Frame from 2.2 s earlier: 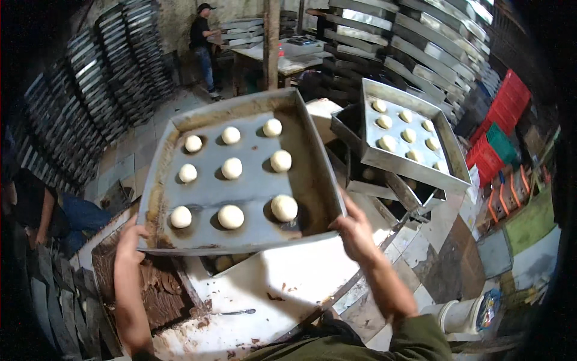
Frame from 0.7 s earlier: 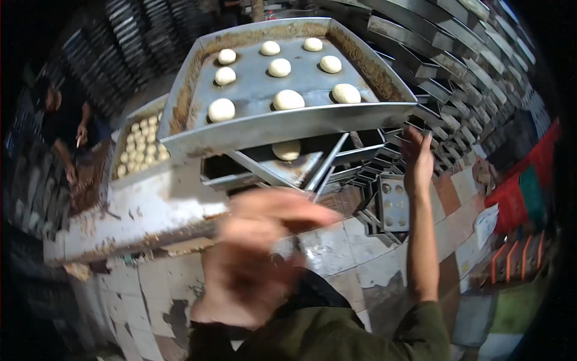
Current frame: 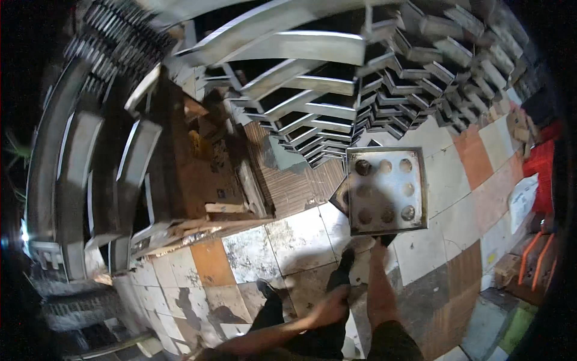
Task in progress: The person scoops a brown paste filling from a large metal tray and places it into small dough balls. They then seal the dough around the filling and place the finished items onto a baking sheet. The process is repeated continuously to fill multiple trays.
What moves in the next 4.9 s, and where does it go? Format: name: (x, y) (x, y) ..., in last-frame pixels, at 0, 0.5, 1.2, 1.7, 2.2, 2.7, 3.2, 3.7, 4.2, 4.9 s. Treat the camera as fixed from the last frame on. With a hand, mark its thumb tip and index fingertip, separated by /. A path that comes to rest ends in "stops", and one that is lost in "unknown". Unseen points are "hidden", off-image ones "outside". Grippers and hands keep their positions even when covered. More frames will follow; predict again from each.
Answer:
metal baking tray with nine round stains: (386, 190) (390, 187) (267, 298) (121, 354) (37, 235) (37, 187) stops
pale dough ball: hidden hidden hidden hidden hidden hidden hidden (98, 209) (88, 261) (92, 260)
left hand: (340, 310)/(346, 295) (256, 343)/(256, 345) (245, 347)/(250, 343) outside (36, 260)/(36, 254) (35, 196)/(41, 178) (99, 253)/(103, 250) (98, 270)/(102, 264) (87, 261)/(88, 256) (91, 261)/(92, 256)
right hand: (377, 240)/(379, 242) (387, 223)/(386, 225) (321, 299)/(320, 299) (137, 331)/(133, 317) unknown

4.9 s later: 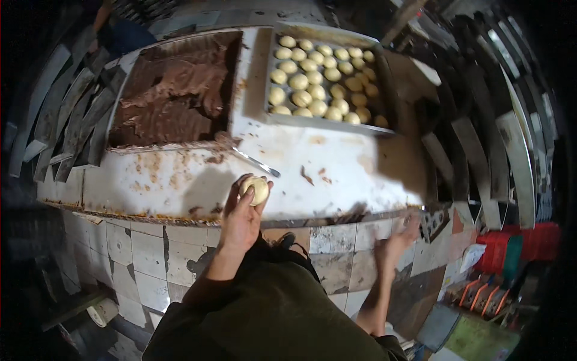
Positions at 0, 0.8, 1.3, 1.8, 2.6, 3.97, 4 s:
metal spoon: (252, 161) (240, 148) (239, 72) (218, 97) (239, 147) (262, 158) (262, 158)
pale dough ball: (255, 190) (233, 209) (219, 180) (193, 164) (230, 196) (386, 202) (390, 194)
left hand: (250, 190)/(253, 178) (236, 216)/(233, 199) (218, 190)/(225, 172) (182, 165)/(199, 154) (225, 200)/(229, 184) (376, 115)/(373, 106) (378, 117)/(375, 108)
right hand: (387, 230)/(399, 223) (244, 159)/(245, 151) (247, 80)/(252, 80) (231, 91)/(224, 90) (249, 161)/(247, 165) (376, 196)/(376, 189) (382, 187)/(382, 181)

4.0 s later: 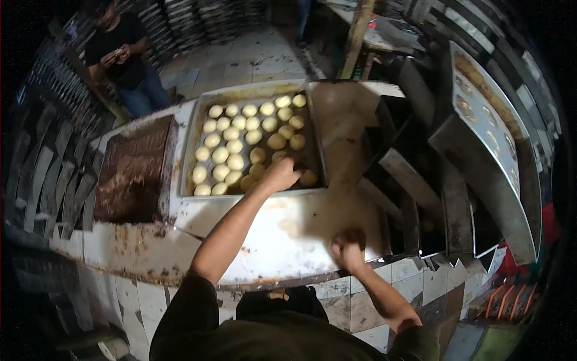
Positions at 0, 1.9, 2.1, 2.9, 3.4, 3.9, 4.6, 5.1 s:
metal spoon: (186, 232) (188, 222) (152, 211) (151, 219) (182, 222) (185, 228) stops
pale dough ball: (337, 250) hidden hidden hidden hidden hidden hidden (467, 134)
pale dough ball: (282, 162) (164, 265) (183, 251) (139, 227) (146, 244) (246, 252) hidden hidden
pale dough ball: hidden hidden hidden hidden hidden hidden (284, 175) (283, 160)
left hand: (306, 172)/(304, 162) (170, 276)/(162, 261) (188, 263)/(181, 239) (133, 229)/(139, 222) (137, 246)/(151, 236) (238, 245)/(250, 241) (285, 181)/(283, 169) (293, 170)/(292, 168)
right hand: (327, 244)/(327, 238) (194, 231)/(192, 226) (163, 218)/(161, 218) (159, 223)/(153, 220) (189, 229)/(186, 222) (255, 266)/(252, 248) (284, 248)/(281, 243) (298, 256)/(303, 246)

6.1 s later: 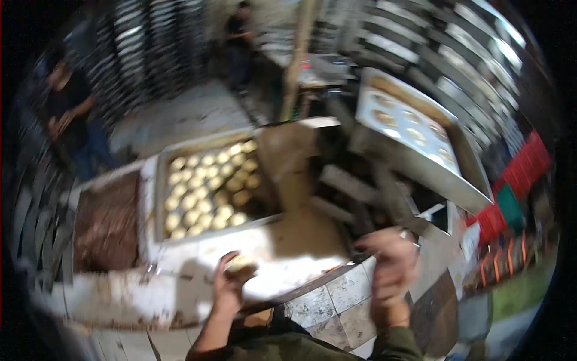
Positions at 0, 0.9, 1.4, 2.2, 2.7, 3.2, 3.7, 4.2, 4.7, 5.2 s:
metal spoon: (160, 247) (148, 208) (137, 240) (161, 266) (170, 268) stops
pale dough ball: (240, 266) (183, 287) (150, 282) (188, 289) (265, 276) (298, 271) (301, 276) (308, 300) (461, 190) hidden
pale dough ball: hidden hidden hidden hidden hidden hidden hidden hidden (254, 203) (198, 258)
left hand: (247, 272)/(241, 256) (152, 301)/(154, 279) (122, 288)/(129, 277) (161, 292)/(166, 281) (258, 276)/(263, 268) (279, 259)/(272, 246) (235, 208)/(231, 201) (249, 201)/(251, 189) (242, 202)/(248, 191) (234, 286)/(231, 269)
right hand: (376, 262)/(369, 239) (154, 214)/(155, 211) (139, 235)/(142, 232) (173, 268)/(178, 275) (274, 280)/(270, 268) (295, 278)/(291, 269) (290, 269)/(290, 265) (313, 304)/(309, 288) (470, 180)/(468, 173) (225, 267)/(221, 257)

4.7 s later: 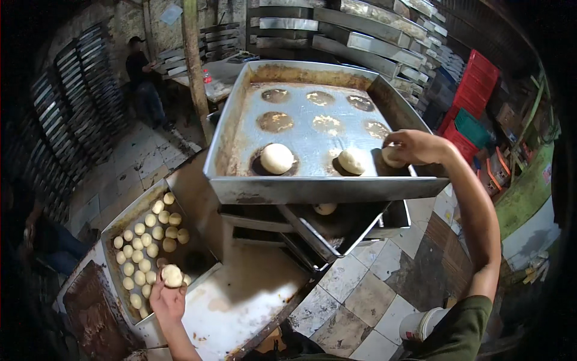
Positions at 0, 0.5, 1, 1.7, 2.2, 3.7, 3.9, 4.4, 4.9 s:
metal spoon: (148, 353) (148, 353) outside (110, 330) (138, 355) (148, 351) (148, 351) hidden hidden
pale dough ball: (171, 275) (173, 327) outside outside outside (235, 296) (243, 280) (282, 199) (353, 49)
pale dough ball: (179, 284) (179, 284) (179, 284) (179, 284) (179, 284) (179, 284) (179, 281) (180, 274) (189, 310)
left hand: (160, 281)/(162, 266) (201, 350)/(190, 337) outside outside outside (204, 295)/(195, 284) (187, 282)/(183, 274) (178, 269)/(176, 270) (174, 318)/(179, 303)
right hand: (399, 147)/(394, 138) (174, 347)/(167, 340) outside (111, 325)/(113, 323) (149, 355)/(140, 355) (228, 302)/(228, 299) (250, 323)/(239, 318) (259, 326)/(250, 319) (349, 50)/(349, 49)

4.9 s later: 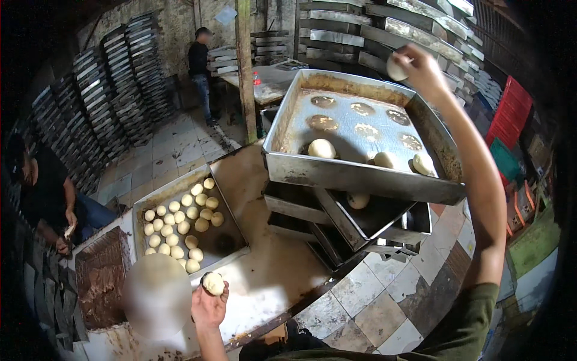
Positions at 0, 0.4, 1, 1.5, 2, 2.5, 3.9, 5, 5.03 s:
metal spoon: hidden hidden (151, 314) (124, 269) (129, 302) (157, 309) (162, 314) stops
pale dough ball: (398, 66) (381, 126) stops
pale dough ball: (213, 283) (186, 315) (176, 357) (147, 343) (131, 340) (117, 336) hidden (432, 102) (436, 113)
left hand: (196, 287)/(205, 275) (189, 317)/(185, 306) (175, 359)/(176, 351) (150, 351)/(147, 337) (128, 344)/(131, 335) (113, 342)/(115, 332) (206, 261)/(199, 250) (182, 271)/(192, 256) (186, 276)/(197, 262)
right hand: (394, 66)/(394, 66) (399, 50)/(383, 54) (164, 320)/(160, 314) (130, 271)/(136, 270) (132, 302)/(134, 299) (168, 316)/(161, 312) (239, 304)/(236, 300) (430, 88)/(432, 94) (425, 100)/(428, 106)

